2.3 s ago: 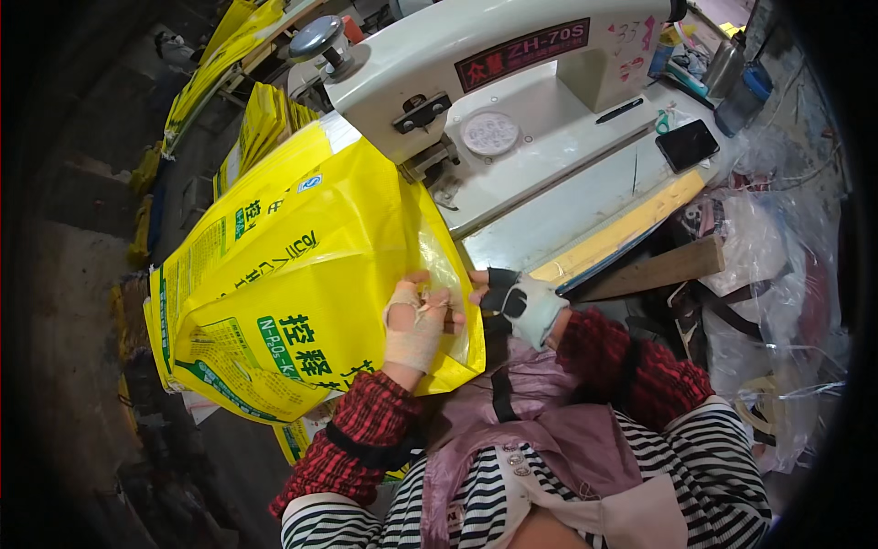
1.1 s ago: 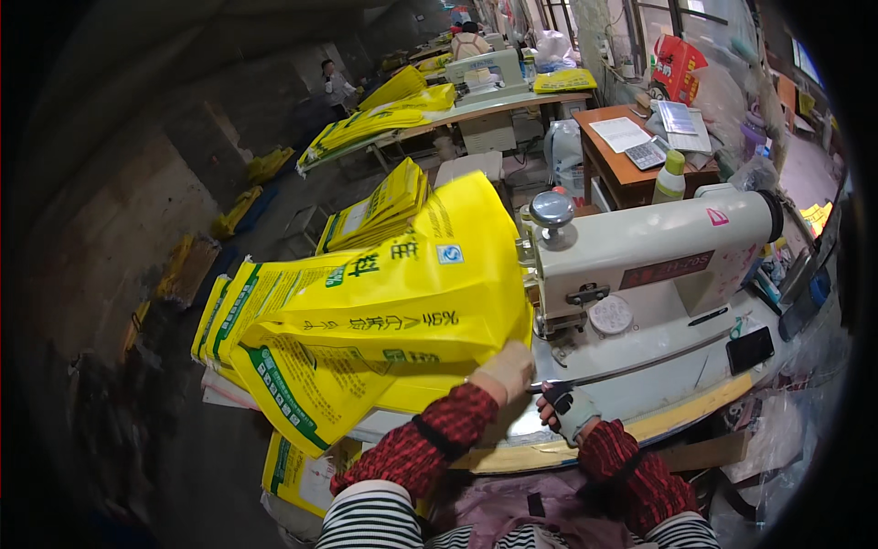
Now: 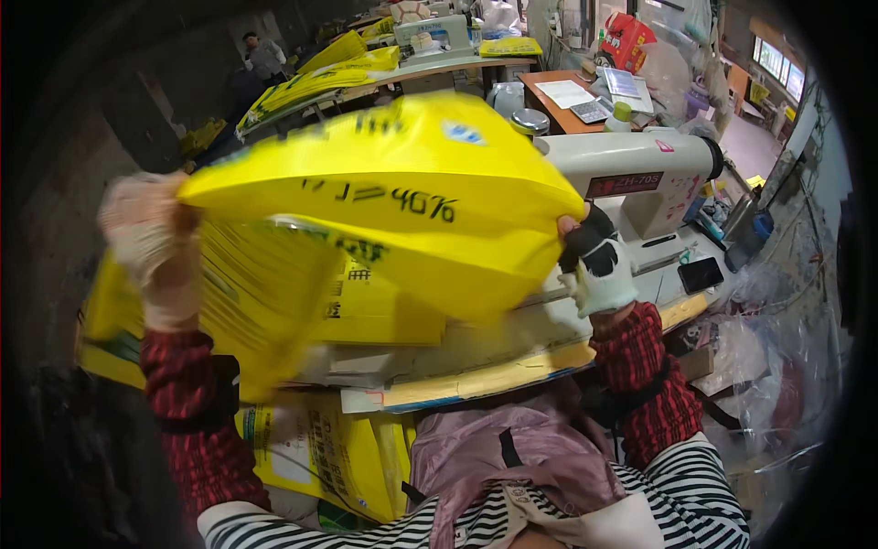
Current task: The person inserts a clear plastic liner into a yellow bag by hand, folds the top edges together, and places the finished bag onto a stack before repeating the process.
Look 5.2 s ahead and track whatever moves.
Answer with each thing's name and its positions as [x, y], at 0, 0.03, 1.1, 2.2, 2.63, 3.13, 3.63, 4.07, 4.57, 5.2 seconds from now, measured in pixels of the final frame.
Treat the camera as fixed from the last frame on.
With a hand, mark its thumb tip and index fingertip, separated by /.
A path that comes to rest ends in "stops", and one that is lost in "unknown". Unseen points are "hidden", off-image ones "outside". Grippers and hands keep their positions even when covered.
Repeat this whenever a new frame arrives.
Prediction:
yellow printed woven bag: [350, 226] [325, 199] [361, 325] [445, 345] [449, 348] [346, 386] [283, 484] [304, 453] [320, 409] [320, 409]
yellow printed woven bag: [357, 302] [357, 302] [357, 302] [357, 302] [357, 302] [357, 302] [357, 302] [357, 302] [357, 302] [370, 244]
clear plastic liner: hidden hidden hidden hidden hidden hidden [458, 255] [458, 255] [458, 255] [459, 309]
left hand: [219, 222]/[214, 211] [198, 220]/[188, 200] [370, 432]/[372, 425] [405, 292]/[366, 273] [353, 404]/[320, 384] [390, 479]/[390, 473] outside [405, 522]/[411, 526] [290, 361]/[284, 359] [443, 305]/[439, 306]
right hand: [563, 226]/[553, 214] [562, 226]/[553, 214] [453, 449]/[435, 445] [526, 333]/[515, 330] [518, 362]/[521, 342] [507, 363]/[510, 351] [378, 455]/[378, 459] [401, 418]/[404, 417] [444, 450]/[437, 444] [478, 333]/[473, 327]

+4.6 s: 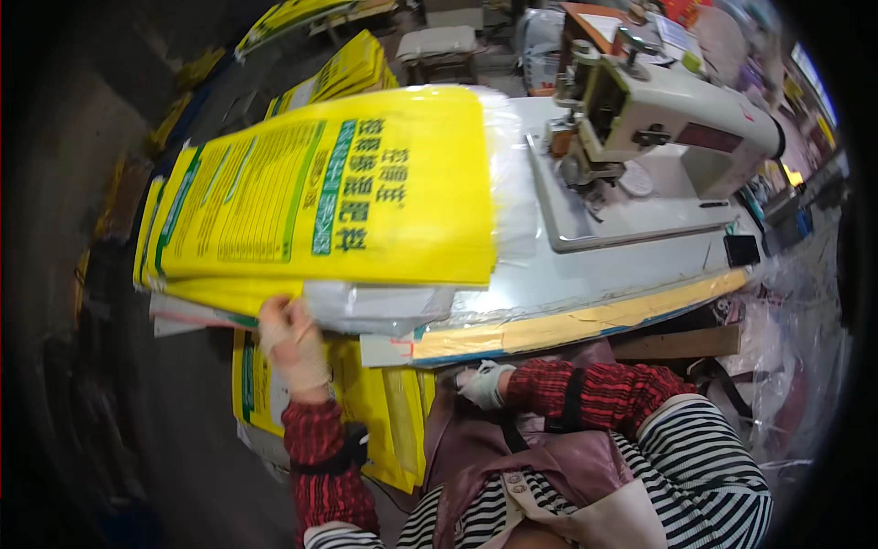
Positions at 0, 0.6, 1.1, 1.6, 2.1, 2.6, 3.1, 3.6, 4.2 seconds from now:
yellow printed woven bag: [316, 189] [308, 213] [308, 223] [319, 239] [326, 243] [320, 263] [340, 274] [325, 280] [373, 245]
clear plastic liner: [513, 185] [503, 243] [459, 254] [474, 326] [482, 342] [485, 384] [463, 423] [427, 453] [556, 300]
left hand: [296, 306]/[289, 303] [486, 237]/[480, 237] [388, 222]/[398, 230] [405, 345]/[403, 344] [379, 376]/[377, 374] [416, 457]/[410, 448] [383, 423]/[375, 420] [249, 470]/[267, 461] [520, 173]/[497, 171]
right hand: [468, 403]/[460, 395] [530, 276]/[522, 268] [534, 282]/[534, 270] [532, 240]/[529, 222] [548, 257]/[542, 243] [500, 252]/[484, 235] [527, 332]/[520, 322] [523, 350]/[512, 341] [608, 356]/[597, 331]

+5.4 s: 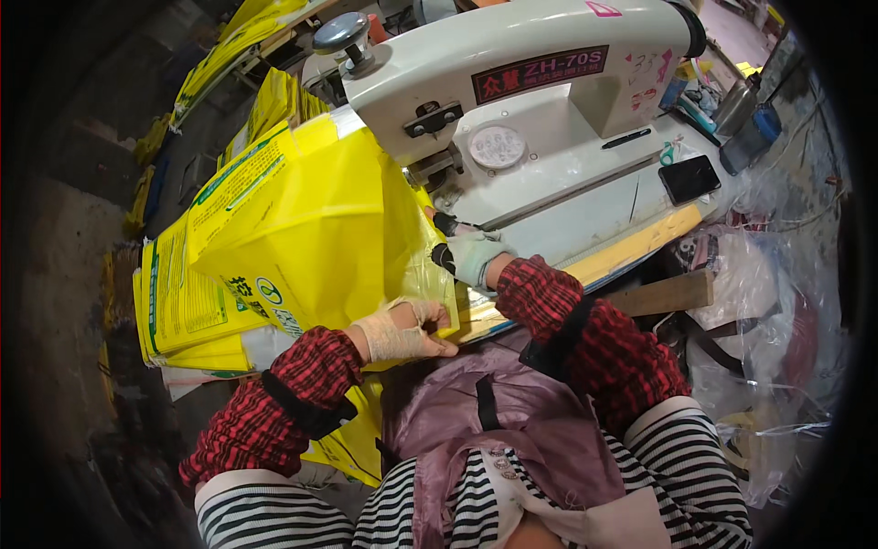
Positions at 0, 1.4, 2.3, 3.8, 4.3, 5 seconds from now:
yellow printed woven bag: [309, 247] [305, 209] [303, 220] [298, 256] [290, 241] [286, 259]
clear plastic liner: [418, 268] hidden [371, 222] hidden [432, 308] [408, 280]
left hand: [447, 349]/[434, 331] [392, 322]/[396, 300] [373, 351]/[366, 345] [447, 384]/[449, 369] [430, 399]/[421, 393] [393, 356]/[378, 345]
right hand: [436, 250]/[429, 222] [428, 297]/[435, 281] [421, 251]/[444, 246] [431, 294]/[437, 271] [440, 287]/[444, 254] [433, 347]/[436, 333]

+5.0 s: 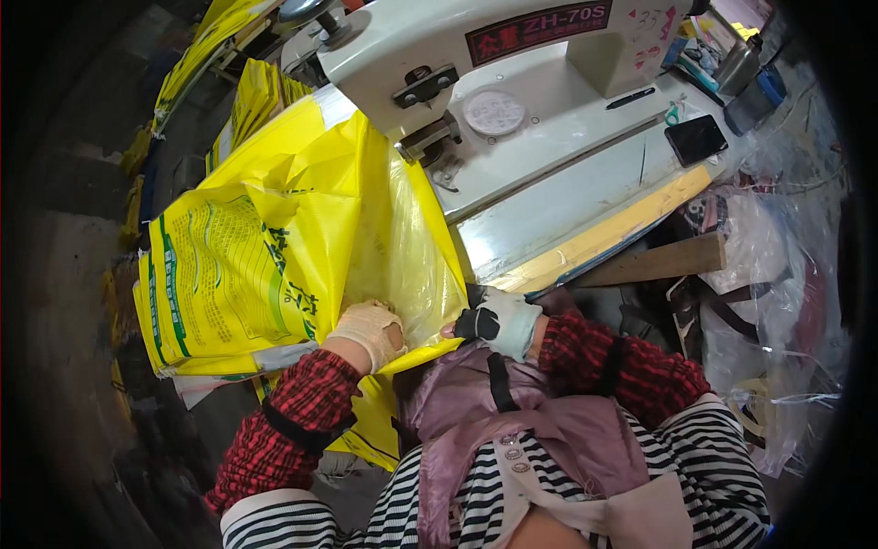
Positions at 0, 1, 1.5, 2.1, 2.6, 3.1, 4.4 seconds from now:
yellow printed woven bag: [281, 254] [282, 256] [284, 259] [293, 268] [301, 266] [296, 260] [257, 229]
clear plastic liner: [412, 261] [404, 248] [426, 272] [428, 263] [432, 262] [437, 273] hidden
left hand: [404, 342]/[387, 332] [425, 328]/[391, 330] [409, 287]/[385, 237] [456, 298]/[462, 292] [470, 315]/[463, 316] [459, 380]/[449, 355] [408, 201]/[395, 202]
right hand: [445, 331]/[447, 314] [434, 295]/[431, 269] [458, 288]/[465, 234] [469, 356]/[471, 331] [472, 286]/[463, 284] [459, 302]/[469, 300] [436, 225]/[443, 240]

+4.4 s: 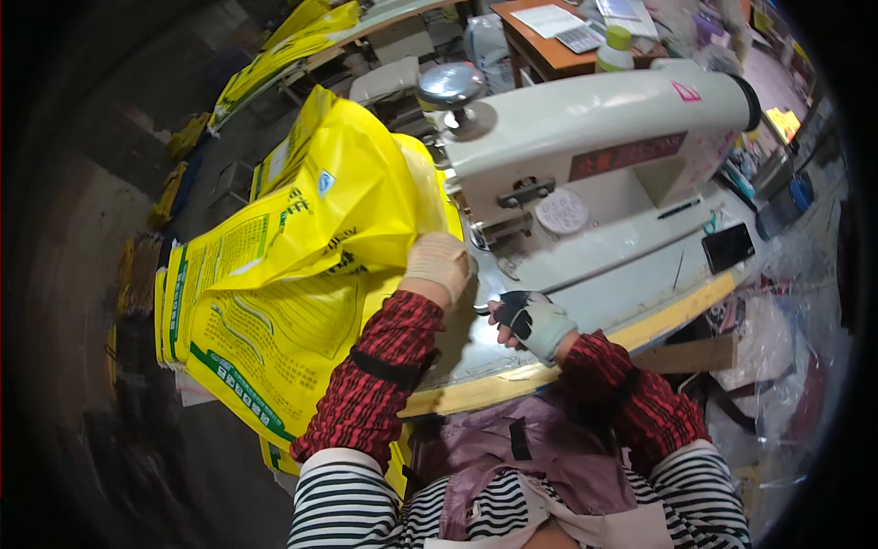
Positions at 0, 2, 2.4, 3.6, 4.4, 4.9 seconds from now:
yellow printed woven bag: [316, 268] [306, 403] [328, 374] [309, 484] [327, 453] [280, 450]
yellow printed woven bag: [226, 254] [226, 254] [226, 254] [226, 254] [226, 254] [274, 292]
left hand: [466, 276]/[454, 274] [319, 476]/[318, 467] [324, 464]/[323, 455] [399, 542]/[397, 537] [395, 506]/[389, 510] [403, 279]/[387, 262]
right hand: [491, 305]/[492, 319] [432, 334]/[432, 319] [485, 330]/[474, 315] [374, 457]/[370, 447] [423, 443]/[427, 439] [417, 393]/[413, 365]

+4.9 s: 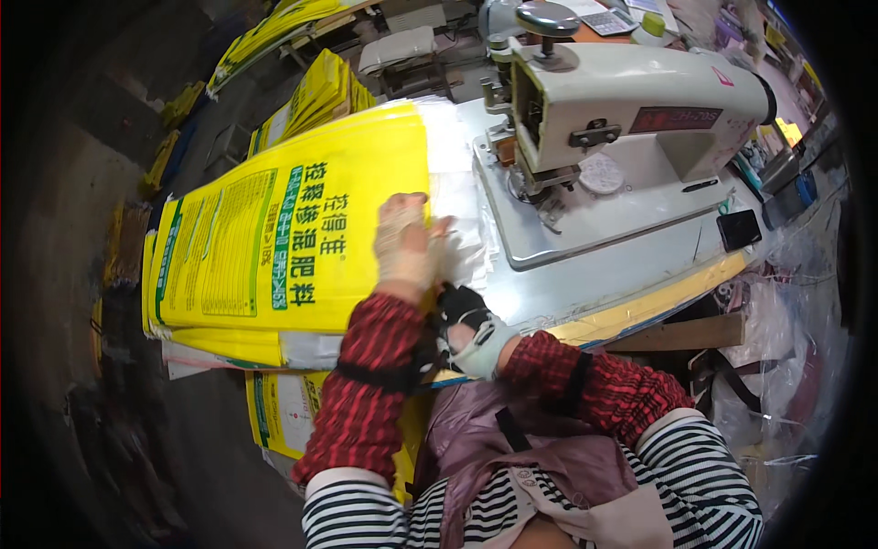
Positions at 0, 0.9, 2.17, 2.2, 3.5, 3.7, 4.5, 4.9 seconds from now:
yellow printed woven bag: [288, 236] [297, 253] [307, 294] [305, 294] [299, 318] [310, 308] [360, 271] [363, 217]
clear plastic liner: [456, 192] [405, 264] [425, 398] [424, 400] [373, 476] [390, 465] [529, 311] [470, 251]
left hand: [433, 229]/[416, 210] [326, 240]/[339, 243] [339, 456]/[334, 449] [342, 460]/[336, 451] [262, 511]/[264, 495] [228, 480]/[235, 462] [493, 178]/[491, 188] [441, 317]/[430, 304]
right hand: [439, 357]/[433, 327] [478, 301]/[483, 302] [463, 307]/[457, 299] [466, 284]/[465, 275] [474, 361]/[463, 353] [482, 371]/[472, 364] [576, 376]/[575, 333] [509, 277]/[511, 256]

